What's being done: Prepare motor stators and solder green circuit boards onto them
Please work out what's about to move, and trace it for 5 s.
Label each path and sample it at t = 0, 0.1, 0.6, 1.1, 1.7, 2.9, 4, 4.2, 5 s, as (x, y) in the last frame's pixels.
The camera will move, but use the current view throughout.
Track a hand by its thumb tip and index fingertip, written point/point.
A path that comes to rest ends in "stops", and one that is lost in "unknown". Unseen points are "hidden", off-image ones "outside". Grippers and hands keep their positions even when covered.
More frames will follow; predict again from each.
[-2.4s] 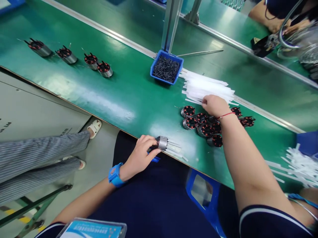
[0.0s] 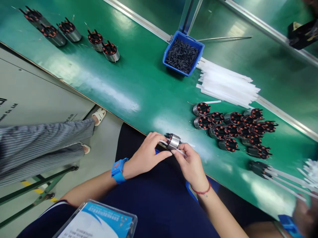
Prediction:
motor stator with copper windings: (172, 141) (172, 142) (171, 143) (169, 141) (170, 142) (171, 145) (169, 142) (185, 154) (300, 186)
motor stator with copper windings: (202, 122) (202, 122) (202, 122) (202, 122) (202, 122) (202, 122) (202, 122) (202, 122) (191, 135)
white insulation strip: (213, 102) (213, 102) (213, 102) (213, 102) (184, 146) (182, 152) hidden hidden hidden
left hand: (169, 150)/(168, 145) (169, 149)/(168, 146) (169, 150)/(168, 148) (167, 149)/(167, 146) (166, 148)/(167, 141) (165, 150)/(168, 154) (169, 149)/(167, 149) (190, 161)/(191, 159) (193, 141)/(192, 140)
right hand: (173, 151)/(174, 152) (175, 151)/(173, 150) (193, 152)/(185, 141) (220, 105)/(217, 105) (191, 148)/(184, 147) (174, 151)/(175, 153) (187, 164)/(185, 146) (188, 174)/(214, 150) (237, 109)/(232, 103)

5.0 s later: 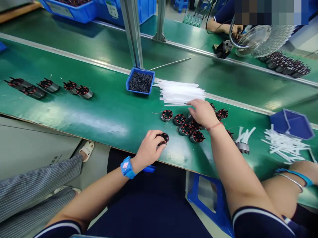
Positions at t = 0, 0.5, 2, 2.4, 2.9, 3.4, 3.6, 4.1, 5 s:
motor stator with copper windings: (162, 139) (149, 143) (148, 147) (147, 143) (147, 148) stops
white insulation strip: (178, 104) (174, 112) (158, 153) (164, 155) (167, 161) (167, 153) hidden hidden hidden
white insulation strip: hidden hidden hidden hidden (177, 104) (163, 135) (159, 148) (157, 147) (156, 148)
left hand: (165, 143)/(165, 142) (147, 146)/(147, 148) (147, 152)/(146, 149) (145, 149)/(146, 147) (144, 151)/(144, 153) (144, 151)/(144, 150) (143, 152)/(143, 152) (142, 153)/(139, 145) (139, 153)/(144, 149)
right hand: (190, 108)/(187, 105) (182, 115)/(175, 113) (155, 153)/(152, 153) (163, 147)/(159, 138) (180, 105)/(180, 104) (168, 134)/(164, 135) (165, 149)/(158, 146) (153, 149)/(151, 145) (153, 150)/(151, 153)

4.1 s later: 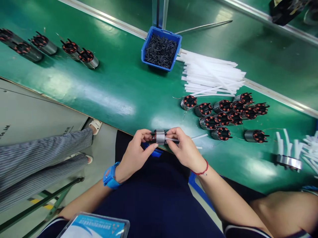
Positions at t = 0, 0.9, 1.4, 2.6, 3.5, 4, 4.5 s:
motor stator with copper windings: (158, 137) (159, 137) (158, 139) (164, 132) (161, 136) stops
white insulation strip: (173, 139) (171, 140) (182, 166) (193, 152) hidden hidden hidden
white insulation strip: hidden hidden hidden hidden (185, 133) (171, 139) (172, 143)
left hand: (155, 143)/(152, 133) (152, 142)/(158, 138) (150, 141)/(154, 145) (162, 140)/(164, 137) (158, 142)/(158, 140) (153, 142)/(161, 136) (151, 140)/(157, 143)
right hand: (168, 140)/(166, 135) (167, 141)/(165, 144) (162, 144)/(164, 144) (205, 101)/(202, 97) (195, 136)/(191, 134) (169, 141)/(165, 143) (163, 143)/(165, 144)

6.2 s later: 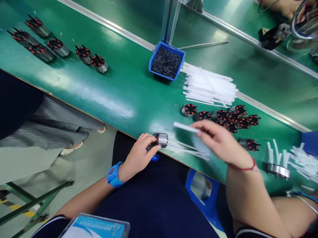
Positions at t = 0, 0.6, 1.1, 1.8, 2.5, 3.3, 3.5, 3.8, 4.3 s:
white insulation strip: (187, 128) (169, 144) (172, 148) hidden hidden hidden hidden hidden hidden
white insulation strip: hidden hidden hidden hidden (181, 144) (173, 149) (173, 149) (173, 150) hidden
right hand: (199, 133)/(192, 128) (166, 146)/(165, 150) (164, 147)/(164, 149) (204, 111)/(201, 106) (191, 148)/(184, 146) (166, 151)/(164, 147) (165, 149)/(165, 149) (166, 150)/(166, 151) (172, 153)/(163, 147)

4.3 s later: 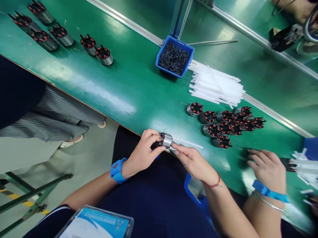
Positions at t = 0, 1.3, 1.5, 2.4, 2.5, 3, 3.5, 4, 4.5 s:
motor stator with copper windings: (165, 140) (166, 139) (167, 139) (165, 142) (165, 142) (165, 140) (156, 128) (239, 163) (256, 146)
motor stator with copper windings: (195, 109) (195, 109) (195, 109) (195, 109) (195, 109) (195, 109) (195, 109) (195, 109) (186, 124)
white insulation strip: hidden (182, 141) (178, 143) (175, 146) (175, 146) hidden hidden hidden hidden
left hand: (163, 147)/(163, 144) (161, 142)/(162, 142) (162, 144)/(164, 137) (158, 142)/(162, 145) (158, 143)/(161, 147) (163, 146)/(163, 144) (156, 132)/(157, 128) (200, 136)/(205, 125) (188, 124)/(186, 126)
right hand: (176, 152)/(167, 145) (190, 148)/(184, 147) (183, 146)/(178, 144) (170, 145)/(171, 148) (170, 146)/(171, 148) (171, 148)/(164, 143) (199, 161)/(207, 147) (230, 159)/(239, 158) (250, 111)/(263, 98)

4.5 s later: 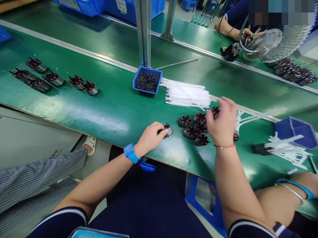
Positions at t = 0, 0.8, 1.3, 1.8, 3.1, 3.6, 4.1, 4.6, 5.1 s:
motor stator with copper windings: (166, 131) (153, 142) (152, 143) (152, 146) (150, 147) (148, 144) (151, 143) (149, 144) (149, 145)
white insulation strip: hidden (167, 147) (163, 145) (162, 149) (160, 154) (162, 154) (178, 154) (166, 151) hidden
white insulation strip: hidden (184, 112) (184, 112) (184, 112) (184, 112) (184, 112) (176, 112) (165, 147) (157, 146)
left hand: (167, 131)/(167, 133) (150, 146)/(150, 141) (149, 148)/(152, 143) (147, 147)/(149, 150) (150, 154)/(149, 152) (148, 151)/(147, 148) (149, 148)/(149, 147) (148, 150)/(148, 147) (141, 149)/(147, 148)
right hand: (209, 111)/(215, 100) (177, 149)/(172, 149) (167, 147)/(163, 146) (156, 149)/(156, 150) (164, 157)/(154, 153) (169, 153)/(160, 143) (181, 111)/(180, 112) (174, 148)/(170, 148) (154, 148)/(153, 149)

